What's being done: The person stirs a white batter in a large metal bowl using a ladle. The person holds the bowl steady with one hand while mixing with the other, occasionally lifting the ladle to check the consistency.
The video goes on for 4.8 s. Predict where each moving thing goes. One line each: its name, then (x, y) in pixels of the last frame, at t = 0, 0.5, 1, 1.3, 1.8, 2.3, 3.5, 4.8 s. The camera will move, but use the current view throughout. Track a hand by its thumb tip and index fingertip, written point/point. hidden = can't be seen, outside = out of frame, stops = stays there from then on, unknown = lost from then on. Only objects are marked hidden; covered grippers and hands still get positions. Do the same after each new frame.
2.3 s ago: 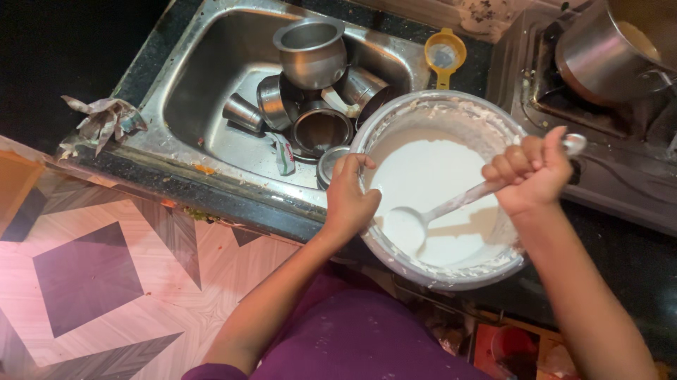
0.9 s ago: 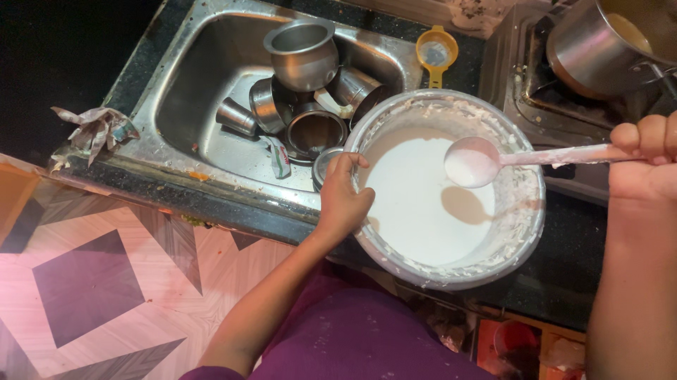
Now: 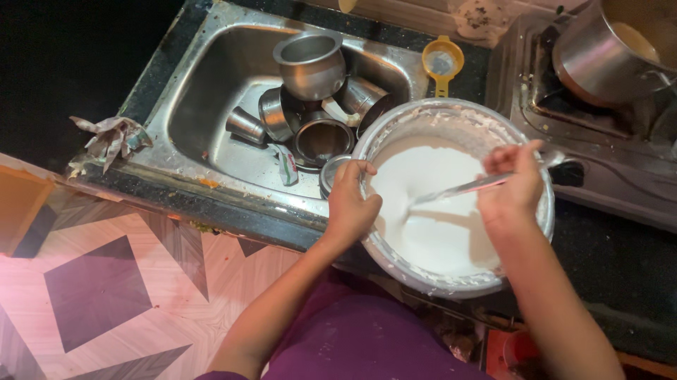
long-handled steel ladle: (471, 187) (495, 232) (443, 180) (488, 228) (447, 179) (448, 249) (498, 214) (491, 177)
left hand: (372, 197)/(369, 171) (371, 200)/(368, 174) (372, 198)/(369, 171) (372, 200)/(369, 173) (371, 195)/(368, 168) (368, 196)/(365, 172) (377, 197)/(376, 168) (387, 187)/(390, 157)
right hand: (543, 140)/(517, 156) (508, 242)/(511, 233) (453, 194)/(453, 182) (491, 246)/(491, 234) (460, 198)/(460, 183) (459, 259)/(452, 246) (516, 223)/(513, 218) (506, 182)/(510, 178)

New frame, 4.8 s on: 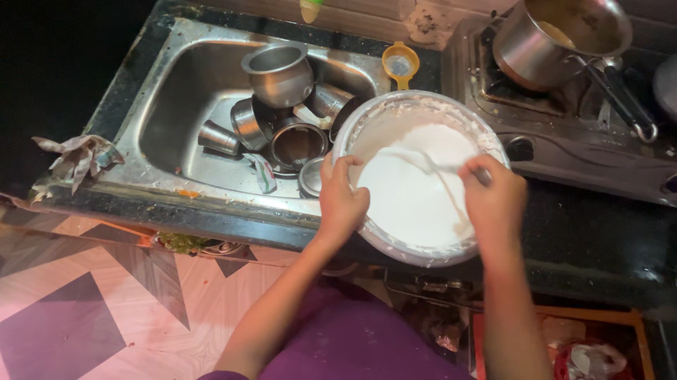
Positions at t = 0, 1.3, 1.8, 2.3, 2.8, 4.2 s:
long-handled steel ladle: (450, 170) (392, 172) (436, 226) (454, 187) (406, 163) (404, 168)
left hand: (357, 190)/(356, 161) (341, 199)/(337, 177) (349, 196)/(347, 174) (350, 197)/(349, 174) (346, 194)/(345, 151) (345, 187)/(333, 139)
right hand: (463, 173)/(466, 169) (406, 175)/(404, 173) (448, 228)/(447, 224) (469, 200)/(465, 194) (426, 168)/(423, 165) (425, 170)/(428, 168)

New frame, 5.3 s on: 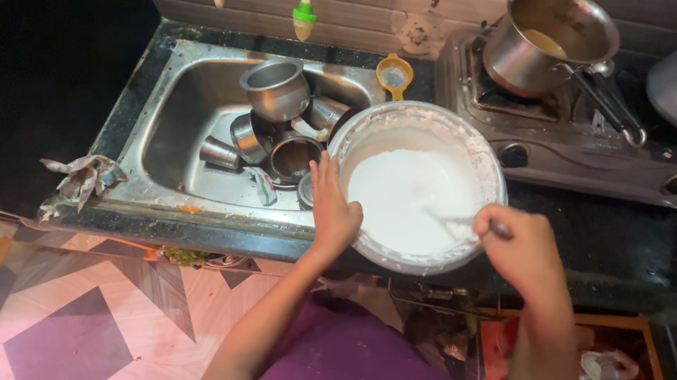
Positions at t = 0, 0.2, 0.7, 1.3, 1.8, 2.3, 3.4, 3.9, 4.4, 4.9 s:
long-handled steel ladle: (463, 221) (417, 220) (466, 224) (467, 199) (415, 170) (421, 228) (462, 199) (412, 167) (401, 214) (449, 232)
left hand: (346, 204)/(332, 157) (345, 206)/(331, 159) (350, 208)/(334, 161) (353, 208)/(335, 162) (354, 209)/(337, 163) (353, 214)/(338, 168) stops
right hand: (478, 225)/(475, 222) (431, 221)/(434, 224) (479, 230)/(482, 225) (482, 203)/(482, 203) (428, 177)/(436, 179) (435, 229)/(442, 233) (476, 200)/(472, 200) (429, 171)/(428, 174) (415, 215)/(421, 222) (458, 239)/(457, 242)

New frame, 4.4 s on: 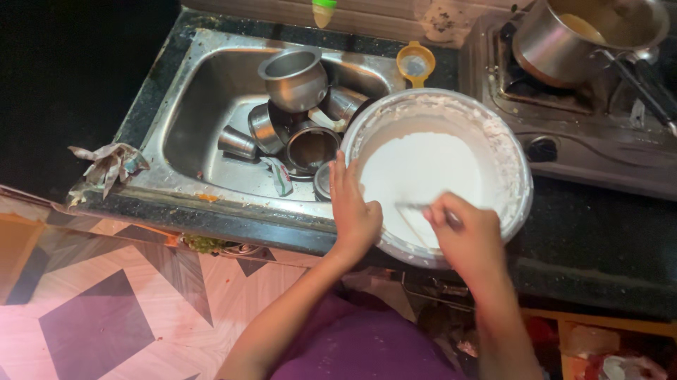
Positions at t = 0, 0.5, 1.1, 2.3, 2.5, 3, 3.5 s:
long-handled steel ladle: (419, 207) (468, 227) (476, 188) (430, 151) (483, 179) (434, 170) (438, 231)
left hand: (366, 202)/(353, 159) (367, 205)/(353, 162) (370, 202)/(356, 161) (374, 199)/(366, 161) (375, 201)/(370, 166) (370, 200)/(365, 165) (374, 208)/(359, 173)
right hand: (434, 209)/(440, 215) (478, 234)/(477, 237) (486, 195)/(495, 199) (448, 157)/(449, 158) (497, 184)/(493, 187) (447, 178)/(463, 183) (590, 299)/(593, 297)

